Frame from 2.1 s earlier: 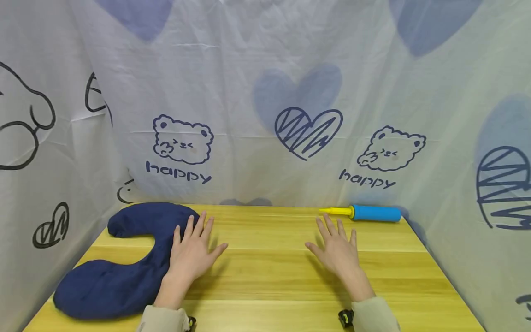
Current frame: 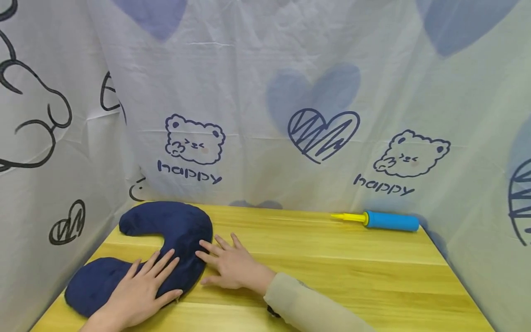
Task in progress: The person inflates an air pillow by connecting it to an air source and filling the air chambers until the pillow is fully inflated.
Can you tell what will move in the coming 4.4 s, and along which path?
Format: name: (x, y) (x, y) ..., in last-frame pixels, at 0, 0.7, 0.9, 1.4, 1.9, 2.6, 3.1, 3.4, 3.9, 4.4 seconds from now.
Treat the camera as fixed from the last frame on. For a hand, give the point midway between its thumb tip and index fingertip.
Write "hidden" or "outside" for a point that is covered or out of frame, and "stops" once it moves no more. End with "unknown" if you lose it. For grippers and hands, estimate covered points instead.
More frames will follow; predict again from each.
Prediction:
navy U-shaped inflatable neck pillow: (187, 249) (190, 245) (193, 244) (205, 244) (229, 247) (256, 248) (269, 250) (272, 251) stops
left hand: (186, 270) (184, 265) (186, 264) (199, 266) (221, 268) (250, 270) unknown
right hand: (199, 262) (202, 269) (205, 270) (219, 269) (243, 266) (271, 265) (284, 265) (288, 264) (290, 259) (286, 288)

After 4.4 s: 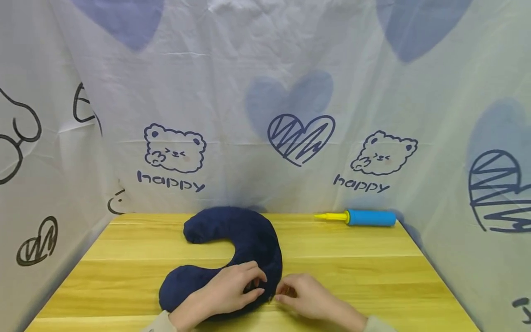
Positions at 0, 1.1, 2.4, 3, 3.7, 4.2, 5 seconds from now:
left hand: (264, 281) (256, 292) stops
right hand: (273, 290) (265, 294) (272, 291) (274, 286) (276, 280) (276, 276) (281, 262)

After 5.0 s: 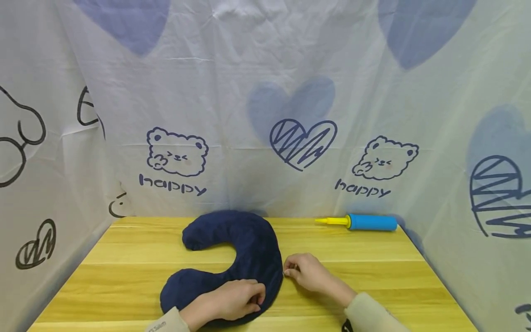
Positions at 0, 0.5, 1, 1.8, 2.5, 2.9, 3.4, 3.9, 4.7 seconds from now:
left hand: (259, 300) (259, 301) (259, 301) (258, 302) (258, 301) (258, 300) (258, 302) (258, 305) (262, 288)
right hand: (282, 267) (283, 259) (283, 252) (279, 241) (276, 229) (273, 224) (270, 220) (270, 219) (274, 224)

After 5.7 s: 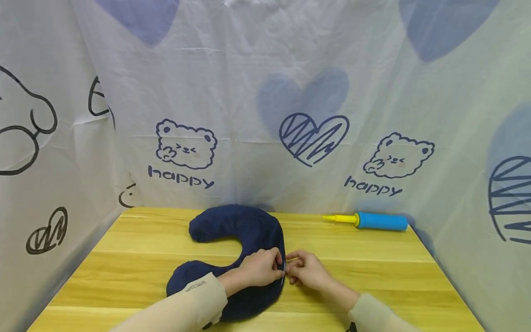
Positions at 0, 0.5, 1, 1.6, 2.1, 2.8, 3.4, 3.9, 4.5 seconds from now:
navy U-shaped inflatable neck pillow: (261, 247) (262, 248) (260, 247) (260, 247) (263, 253) (261, 257) (259, 263) stops
left hand: (280, 264) (278, 268) (272, 262) (260, 256) (257, 266) (260, 261) (265, 241) (258, 239) (257, 241)
right hand: (284, 258) (281, 259) (280, 258) (280, 259) (283, 256) (274, 238) (272, 231) (268, 240) (264, 250)

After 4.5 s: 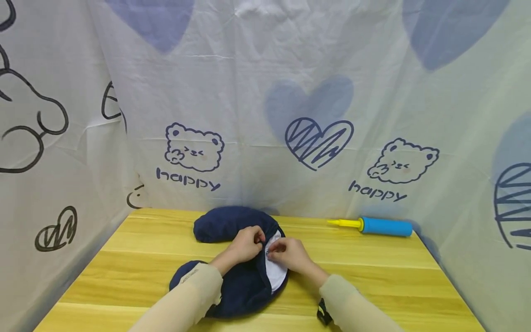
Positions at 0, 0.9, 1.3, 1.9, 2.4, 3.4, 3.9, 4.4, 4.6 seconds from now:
right hand: (267, 248) (272, 242) (269, 244) (269, 246) (269, 246) (271, 243) (274, 239) stops

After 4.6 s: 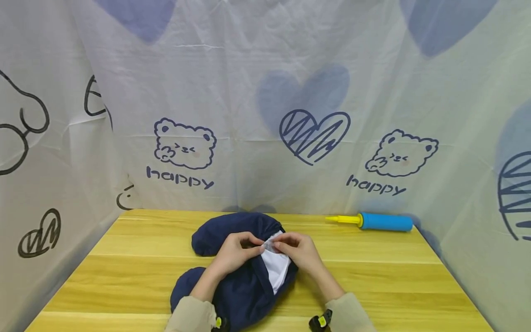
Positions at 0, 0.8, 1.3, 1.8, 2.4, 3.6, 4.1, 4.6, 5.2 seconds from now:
blue and yellow hand pump: (375, 221) (375, 221) (375, 221) (375, 221) (375, 221) (369, 229) (356, 227) (338, 232) (329, 240)
right hand: (272, 238) (284, 229) (318, 214) (349, 209) (355, 211) (348, 217) (334, 218) (318, 227) (309, 236)

